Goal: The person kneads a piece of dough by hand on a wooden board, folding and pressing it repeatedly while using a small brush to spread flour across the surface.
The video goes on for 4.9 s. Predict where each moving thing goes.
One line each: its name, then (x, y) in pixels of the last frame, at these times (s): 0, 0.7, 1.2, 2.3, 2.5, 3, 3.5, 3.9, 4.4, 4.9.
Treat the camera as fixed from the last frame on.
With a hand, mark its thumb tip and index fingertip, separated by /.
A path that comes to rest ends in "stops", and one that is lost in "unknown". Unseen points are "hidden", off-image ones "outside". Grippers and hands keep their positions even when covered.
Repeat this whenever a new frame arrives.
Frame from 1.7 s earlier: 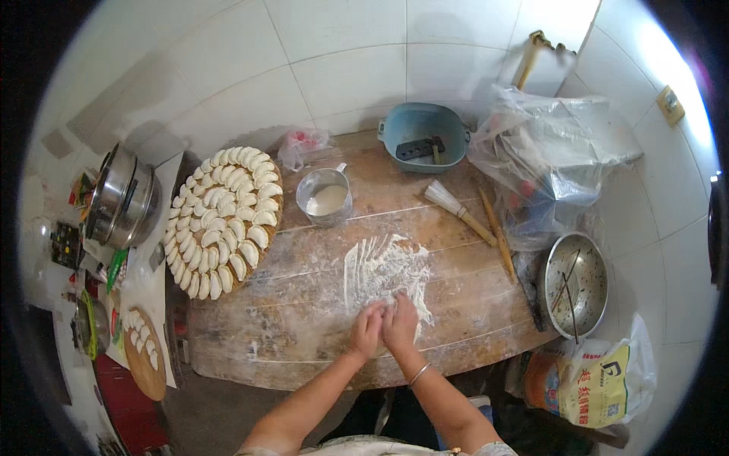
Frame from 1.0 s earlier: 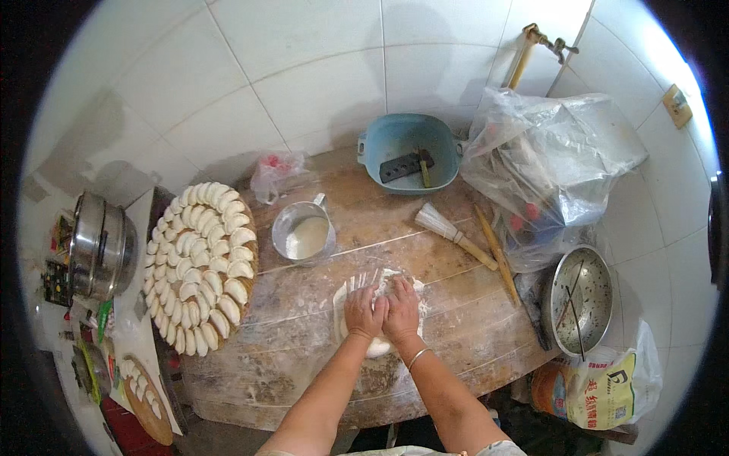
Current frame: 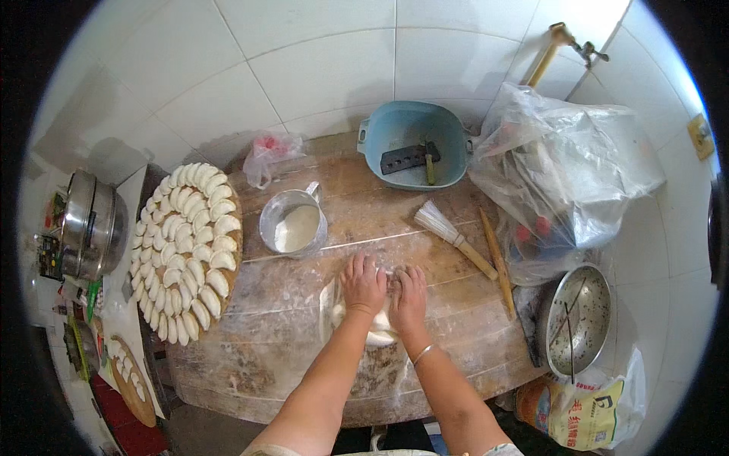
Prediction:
white lump of dough: (376, 327) (372, 335) (381, 302) (358, 339) (359, 324) (375, 334) (370, 309) (362, 334) (362, 298) (358, 331)
left hand: (381, 273)/(375, 260) (388, 331)/(379, 305) (376, 298)/(371, 284) (363, 305)/(352, 288) (360, 285)/(353, 271) (378, 324)/(373, 316) (379, 262)/(373, 255) (367, 349)/(358, 325) (366, 266)/(353, 246) (358, 346)/(338, 329)
right hand: (398, 288)/(398, 276) (378, 318)/(384, 305) (407, 261)/(410, 255) (357, 302)/(362, 293) (361, 283)/(364, 279) (384, 333)/(389, 318) (386, 279)/(388, 270) (351, 343)/(355, 326) (353, 267)/(361, 249) (355, 312)/(353, 291)

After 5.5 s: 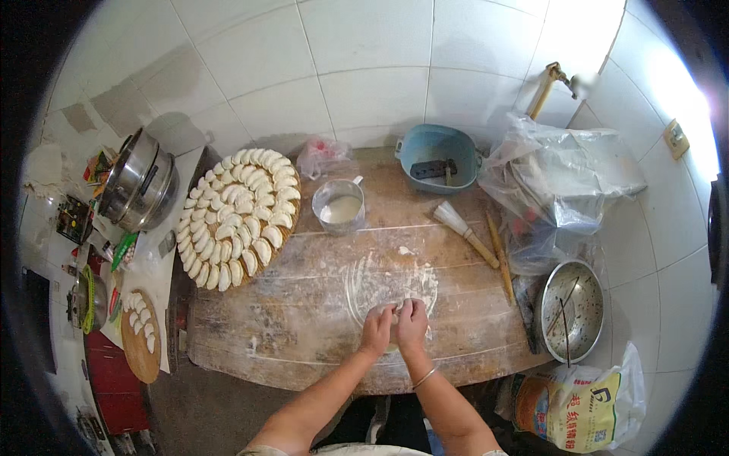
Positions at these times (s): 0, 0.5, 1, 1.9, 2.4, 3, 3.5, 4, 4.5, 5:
white lump of dough: (394, 325) (395, 322) (394, 305) (397, 290) (382, 304) (396, 330) (400, 297) (397, 316) (400, 293) (401, 307)
left hand: (395, 312)/(395, 304) (408, 318)/(404, 297) (405, 271)/(402, 274) (400, 251)/(393, 241) (364, 281)/(365, 280) (400, 301)/(395, 287) (403, 264)/(399, 250) (405, 323)/(404, 310) (413, 261)/(408, 267) (414, 305)/(411, 297)
right hand: (404, 305)/(403, 304) (394, 311)/(402, 297) (402, 281)/(405, 278) (415, 257)/(420, 247) (398, 282)/(401, 279) (401, 319)/(400, 304) (407, 277)/(410, 269) (406, 326)/(407, 313) (425, 266)/(424, 263) (414, 317)/(421, 303)

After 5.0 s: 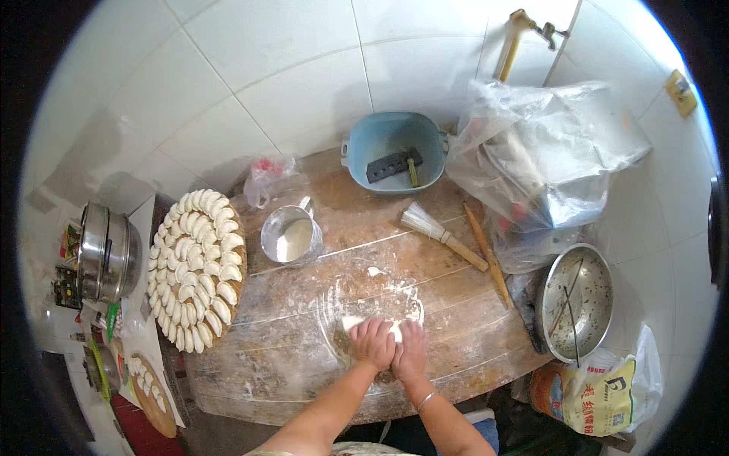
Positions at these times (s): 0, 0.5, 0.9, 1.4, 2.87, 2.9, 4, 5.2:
white lump of dough: (378, 331) (374, 305) (376, 335) (380, 313) (384, 354) (386, 351) (387, 343) (391, 330)
left hand: (391, 328)/(388, 318) (390, 263)/(385, 255) (380, 313)/(377, 309) (386, 273)/(379, 265) (387, 311)/(381, 313) (388, 309)/(383, 311) (404, 302)/(398, 299) (377, 319)/(372, 311)
right hand: (395, 337)/(401, 321) (401, 272)/(401, 263) (386, 315)/(388, 313) (397, 275)/(400, 263) (393, 316)/(397, 312) (394, 313)/(397, 311) (408, 307)/(410, 300) (421, 318)/(421, 323)

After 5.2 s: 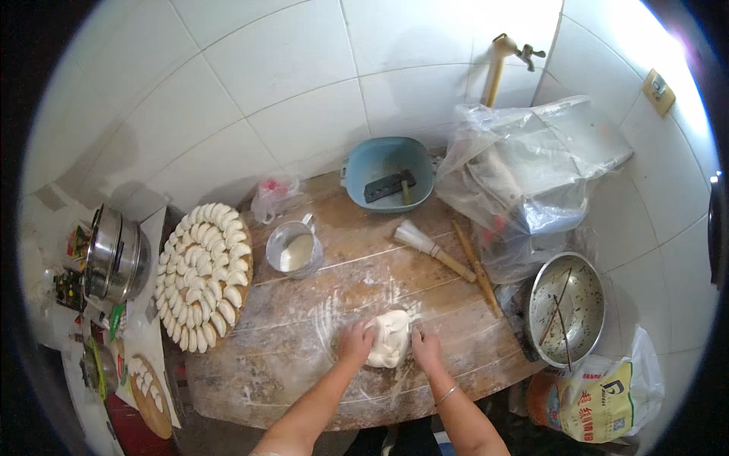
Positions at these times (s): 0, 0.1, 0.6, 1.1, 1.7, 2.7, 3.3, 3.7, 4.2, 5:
white lump of dough: (388, 339) (384, 337) (367, 368) (363, 349) (372, 368) (366, 357) (367, 335) (376, 344) (370, 323) (359, 344)
left hand: (375, 328)/(370, 321) (367, 332)/(361, 326) (368, 360)/(364, 351) (376, 306)/(364, 293) (368, 363)/(368, 353) (366, 340)/(363, 339) (370, 299)/(363, 292) (380, 332)/(375, 334) (388, 293)/(379, 284) (332, 308)/(342, 318)
right hand: (417, 327)/(417, 333) (404, 327)/(404, 332) (374, 367)/(375, 353) (377, 324)/(380, 309) (385, 359)/(385, 354) (372, 350)/(372, 348) (383, 324)/(384, 309) (389, 337)/(388, 334) (401, 303)/(407, 284) (368, 323)/(367, 324)

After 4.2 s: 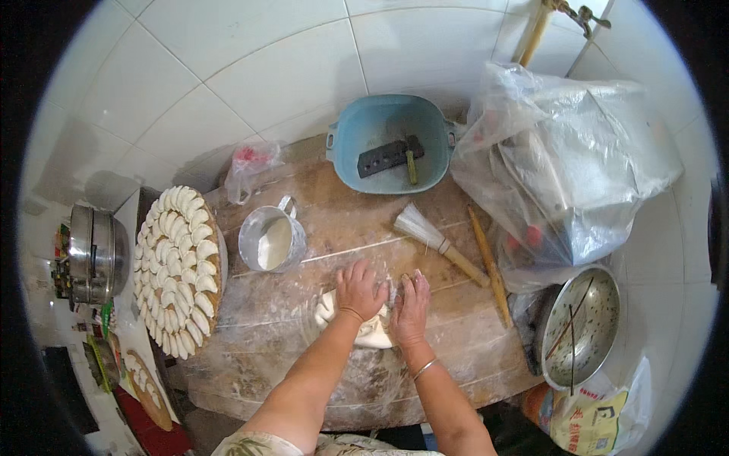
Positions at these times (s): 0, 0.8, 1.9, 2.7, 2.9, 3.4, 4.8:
white lump of dough: (362, 323) (350, 344) (344, 331) (343, 315) (344, 313) (355, 348) (345, 361)
left hand: (384, 287)/(374, 275) (320, 302)/(332, 310) (343, 297)/(343, 298) (350, 276)/(347, 275) (334, 281)/(332, 284) (361, 332)/(358, 321) (371, 358)/(363, 338)
right hand: (399, 300)/(407, 279) (360, 325)/(358, 324) (354, 308)/(351, 309) (362, 286)/(361, 274) (359, 281)/(361, 271) (408, 354)/(418, 338) (403, 362)/(415, 345)

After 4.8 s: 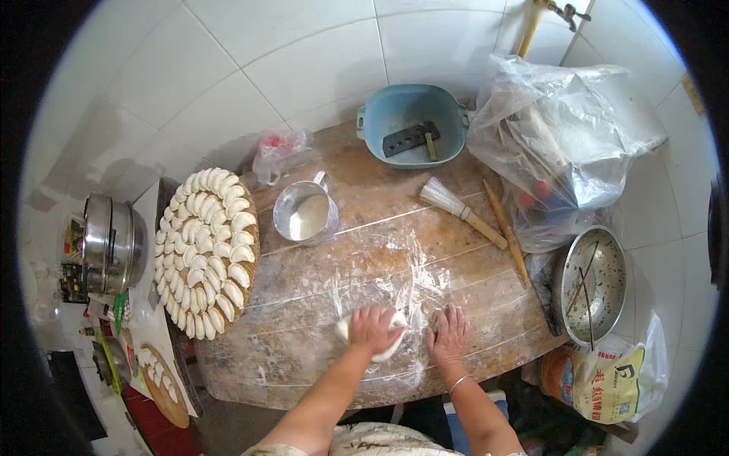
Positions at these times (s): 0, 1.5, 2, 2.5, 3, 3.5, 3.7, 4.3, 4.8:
white lump of dough: (374, 333) (384, 278) (383, 303) (390, 266) (384, 318) (374, 296) (368, 295) (374, 308) (377, 295)
left hand: (399, 328)/(390, 309) (399, 244)/(392, 239) (410, 303)/(402, 290) (408, 236)/(401, 239) (365, 303)/(354, 292) (375, 241)/(356, 223) (365, 252)/(362, 241) (391, 298)/(381, 288) (381, 270)/(374, 274)

